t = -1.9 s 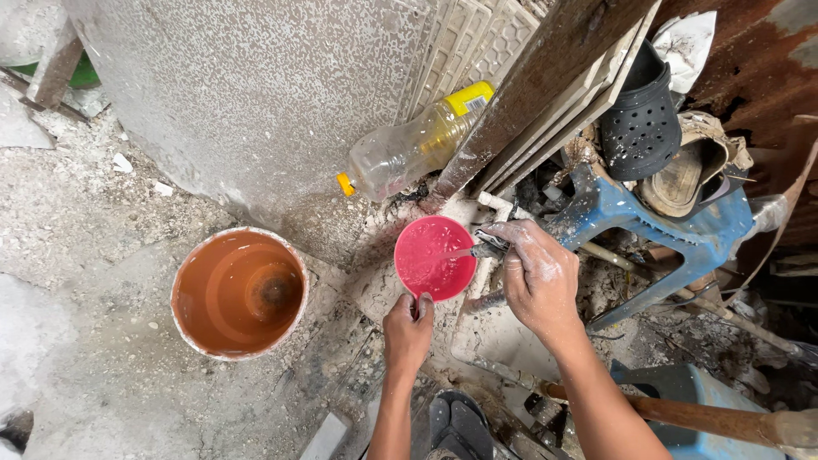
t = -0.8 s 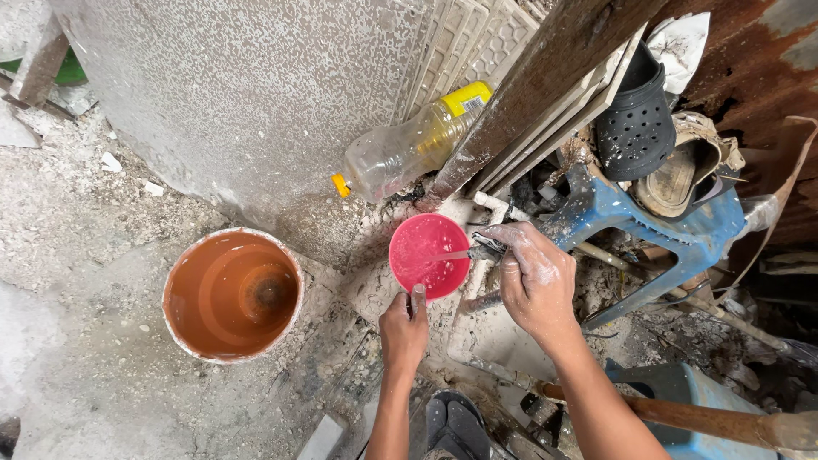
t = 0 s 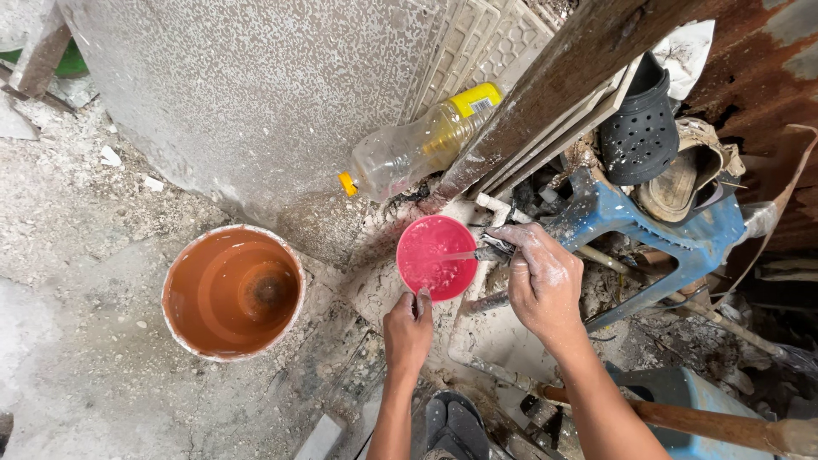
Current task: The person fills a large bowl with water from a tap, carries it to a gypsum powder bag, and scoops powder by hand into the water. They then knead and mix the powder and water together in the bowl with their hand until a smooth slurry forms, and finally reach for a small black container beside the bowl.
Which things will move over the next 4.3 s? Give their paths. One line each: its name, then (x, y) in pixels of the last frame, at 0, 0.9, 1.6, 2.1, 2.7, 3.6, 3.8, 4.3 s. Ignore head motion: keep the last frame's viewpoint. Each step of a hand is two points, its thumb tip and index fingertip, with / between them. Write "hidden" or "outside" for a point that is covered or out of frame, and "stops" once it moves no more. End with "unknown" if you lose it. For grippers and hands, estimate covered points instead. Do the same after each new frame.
pink plastic water dipper: (437, 258) (433, 259) (431, 259) (431, 257) (423, 256) (236, 328) (209, 356) (185, 376)
metal tap handle: (500, 243) (502, 242) (504, 245) (503, 245) (526, 276) (555, 251) stops
left hand: (423, 293)/(424, 305) (419, 296)/(421, 306) (417, 297)/(421, 309) (417, 295)/(421, 308) (412, 296)/(416, 311) (262, 367)/(272, 384) (238, 390)/(239, 411) (215, 408)/(217, 427)
right hand: (521, 251)/(496, 231) (527, 251)/(499, 231) (529, 251)/(500, 231) (529, 251)/(501, 235) (539, 272)/(525, 285) (333, 310)/(318, 301) (306, 320)/(291, 311) (302, 314)/(291, 311)

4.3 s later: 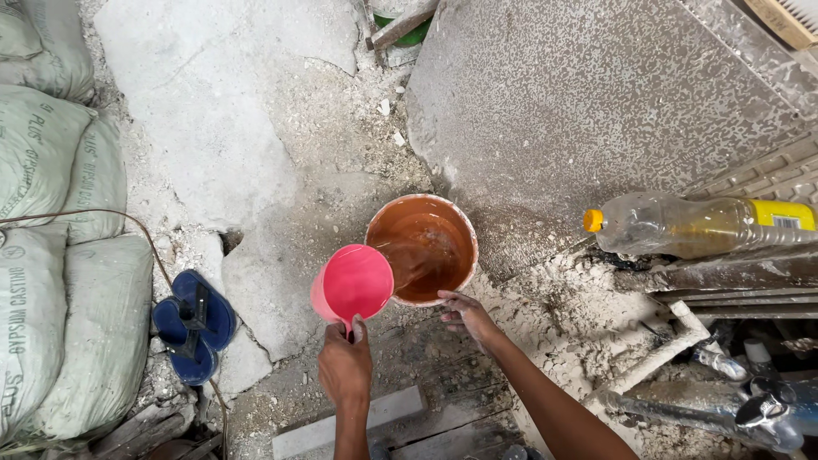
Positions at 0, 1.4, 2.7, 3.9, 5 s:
pink plastic water dipper: (353, 284) (459, 236) (625, 331) (610, 329) (610, 332)
metal tap handle: (764, 409) hidden (697, 348) (691, 349) (687, 346)
left hand: (358, 320)/(348, 334) (462, 294)/(450, 285) (595, 375)/(578, 365) (582, 368)/(567, 364) (580, 364)/(565, 364)
right hand: (445, 296)/(434, 289) (671, 442)/(652, 416) (733, 361)/(731, 330) (733, 373)/(720, 340) (730, 368)/(715, 336)

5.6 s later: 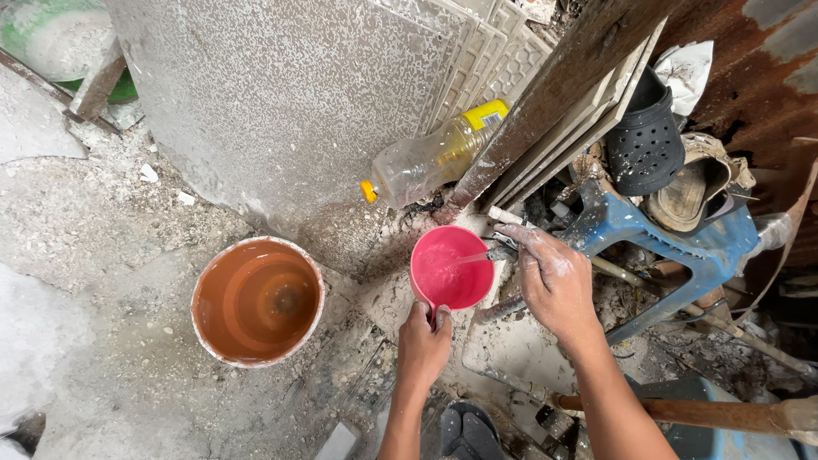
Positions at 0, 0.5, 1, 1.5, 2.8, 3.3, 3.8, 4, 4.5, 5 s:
metal tap handle: (506, 241) (506, 243) (506, 244) (506, 243) (505, 245) (506, 246) (524, 267) (524, 275) (519, 270) (529, 275)
right hand: (527, 248)/(506, 229) (527, 249)/(506, 230) (527, 249)/(507, 229) (527, 250)/(507, 230) (531, 258)/(504, 230) (532, 259)/(505, 238) (540, 277)/(522, 287) (538, 282)/(518, 282) (514, 276)/(510, 266) (524, 281)/(528, 283)

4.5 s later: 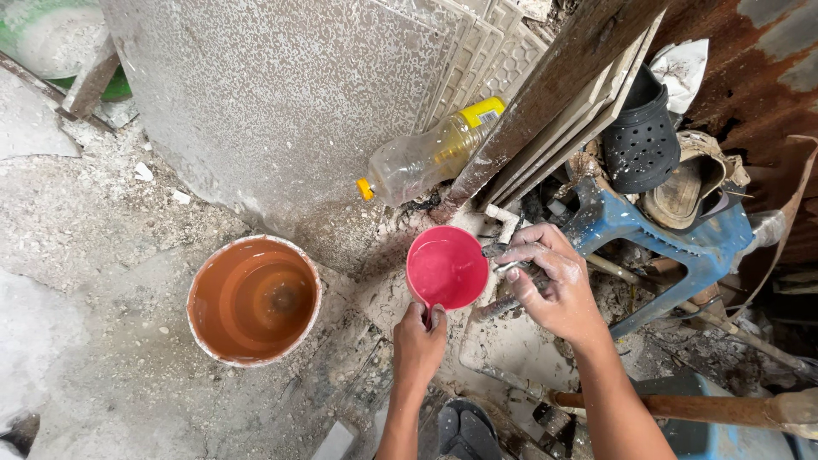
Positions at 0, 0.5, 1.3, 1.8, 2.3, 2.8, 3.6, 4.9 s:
pink plastic water dipper: (447, 267) (442, 269) (431, 270) (424, 266) (383, 267) (293, 295) (172, 355) outside
metal tap handle: (516, 268) (526, 273) (527, 272) (530, 270) (533, 269) stops
left hand: (439, 308)/(434, 314) (444, 311)/(434, 316) (434, 311)/(425, 319) (421, 306)/(417, 316) (388, 306)/(383, 321) (314, 334)/(318, 347) (231, 377)/(217, 386) outside
right hand: (511, 274)/(507, 264) (521, 279)/(525, 281) (516, 276)/(525, 280) (523, 256)/(522, 265) (453, 303)/(439, 304) (371, 284)/(368, 297) (326, 325)/(323, 329) (415, 321)/(406, 321)

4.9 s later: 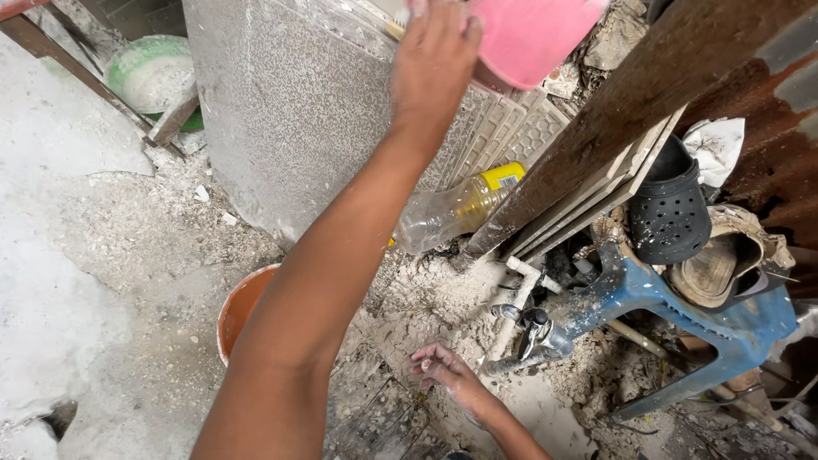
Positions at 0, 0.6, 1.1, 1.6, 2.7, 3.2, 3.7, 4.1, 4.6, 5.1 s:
large orange bowl: (262, 319) (262, 319) (271, 353) outside outside outside outside outside outside outside
left hand: (452, 49)/(469, 8) (234, 284)/(195, 274) (244, 379)/(242, 391) outside outside outside outside outside outside outside
right hand: (426, 363)/(417, 362) (358, 325)/(357, 321) (315, 311)/(340, 313) (195, 438)/(249, 423) outside outside outside outside outside outside

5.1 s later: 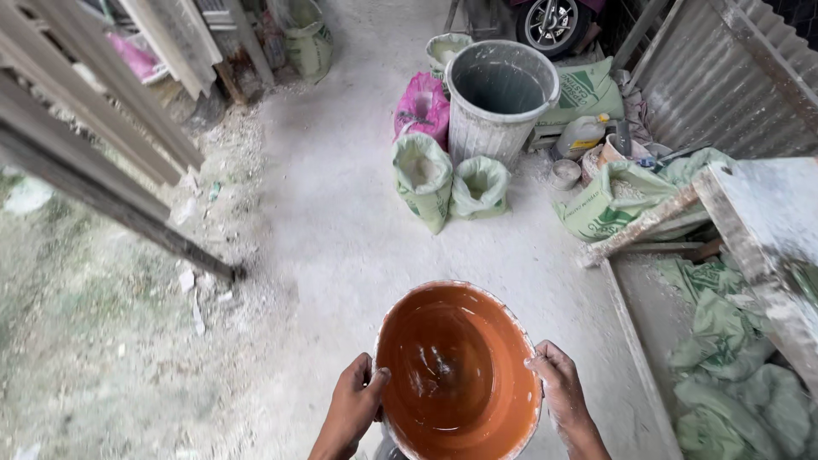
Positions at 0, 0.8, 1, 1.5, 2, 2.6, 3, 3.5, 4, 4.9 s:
large orange bowl: (456, 373) (423, 227) (417, 248) (446, 261) (451, 232) stops
large open green gypsum bag: (423, 176) (423, 176) (423, 176) (423, 176) (423, 176) (425, 177) (425, 176) (417, 164) (415, 149) (415, 149)
left hand: (387, 367)/(377, 384) (379, 206)/(371, 211) (386, 219)/(381, 223) (429, 241)/(423, 242) (418, 210)/(432, 206) (421, 154)/(423, 145) (427, 153)/(428, 144) (414, 152)/(417, 137) (425, 186)/(431, 176) (413, 157)/(409, 137)
right hand: (531, 358)/(541, 369) (471, 250)/(473, 257) (459, 271)/(457, 277) (470, 279)/(469, 285) (479, 222)/(487, 222) (422, 172)/(431, 174) (408, 175)/(414, 180) (419, 163)/(421, 165) (455, 203)/(456, 203) (459, 219)/(466, 227)

